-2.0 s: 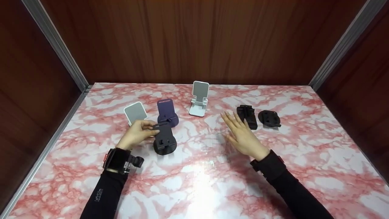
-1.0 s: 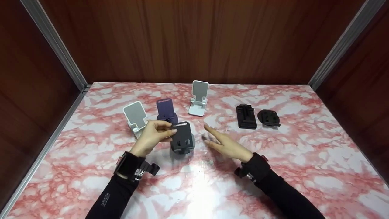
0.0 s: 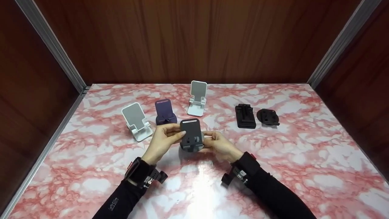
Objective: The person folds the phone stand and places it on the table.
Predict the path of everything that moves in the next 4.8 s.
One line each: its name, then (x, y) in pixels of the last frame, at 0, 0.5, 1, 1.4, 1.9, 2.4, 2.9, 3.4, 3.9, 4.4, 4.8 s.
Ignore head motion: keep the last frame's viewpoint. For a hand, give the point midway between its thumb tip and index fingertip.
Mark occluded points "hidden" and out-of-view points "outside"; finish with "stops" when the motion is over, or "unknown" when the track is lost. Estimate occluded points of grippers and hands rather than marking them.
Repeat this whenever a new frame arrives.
left hand: (188, 129) (189, 129) (189, 130) (189, 132) (188, 132) (186, 133) (186, 135) (188, 137) (189, 137) (189, 130) (189, 125)
right hand: (202, 137) (202, 134) (203, 134) (204, 131) (204, 131) (203, 129) (204, 127) stops

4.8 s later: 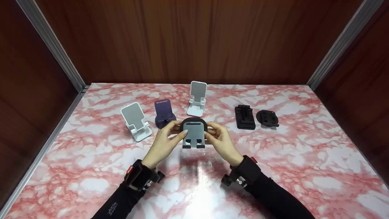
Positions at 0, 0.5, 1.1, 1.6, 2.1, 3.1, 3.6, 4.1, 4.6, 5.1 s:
dark gray phone stand with round base: (194, 133) (192, 133) (193, 135) (194, 136) (194, 137) (195, 136) (201, 130) (207, 125) (222, 119) (254, 112)
left hand: (189, 125) (188, 126) (189, 128) (189, 130) (189, 131) (190, 131) (187, 121) (186, 121) (182, 121) unknown
right hand: (204, 127) (204, 126) (200, 130) (200, 131) (200, 133) (202, 132) (209, 125) (215, 120) (229, 114) (263, 109)

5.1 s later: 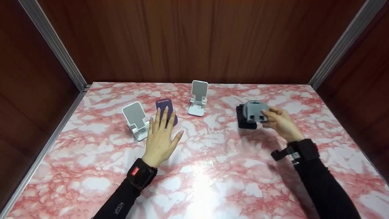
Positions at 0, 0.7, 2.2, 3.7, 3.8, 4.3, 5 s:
dark gray phone stand with round base: (255, 112) (285, 110) (291, 120) stops
right hand: (264, 108) (295, 104) (301, 114) (250, 90) (245, 89) (225, 90) (210, 90)

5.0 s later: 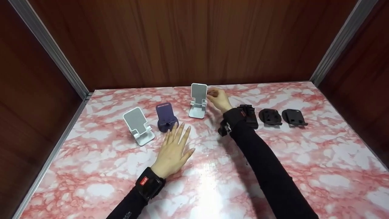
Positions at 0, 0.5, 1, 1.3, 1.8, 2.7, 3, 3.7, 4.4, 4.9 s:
white phone stand with gray pad: (198, 100) (200, 101) (199, 101) (199, 103) (204, 108) (213, 128) (215, 131) (219, 133) (215, 134) (211, 135)
right hand: (210, 92) (209, 93) (209, 93) (209, 93) (214, 98) (223, 115) (223, 116) (224, 119) (219, 123) (214, 130)

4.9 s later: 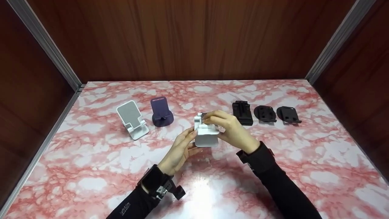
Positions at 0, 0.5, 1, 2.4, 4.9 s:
white phone stand with gray pad: (206, 130) (198, 120) (197, 119) (222, 121) (299, 141)
left hand: (200, 126) (194, 122) (193, 122) (199, 128) unknown
right hand: (209, 125) (210, 114) (209, 119) (234, 124) (314, 145)

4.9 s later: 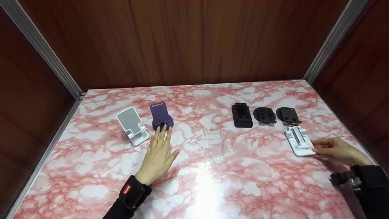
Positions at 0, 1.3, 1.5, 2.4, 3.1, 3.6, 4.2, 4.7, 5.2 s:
purple phone stand: (161, 116) (161, 116) (161, 116) (161, 116) (161, 117) (164, 120) (173, 119) (189, 121) (202, 127)
right hand: (315, 145) (275, 126) (266, 128) (248, 137) unknown

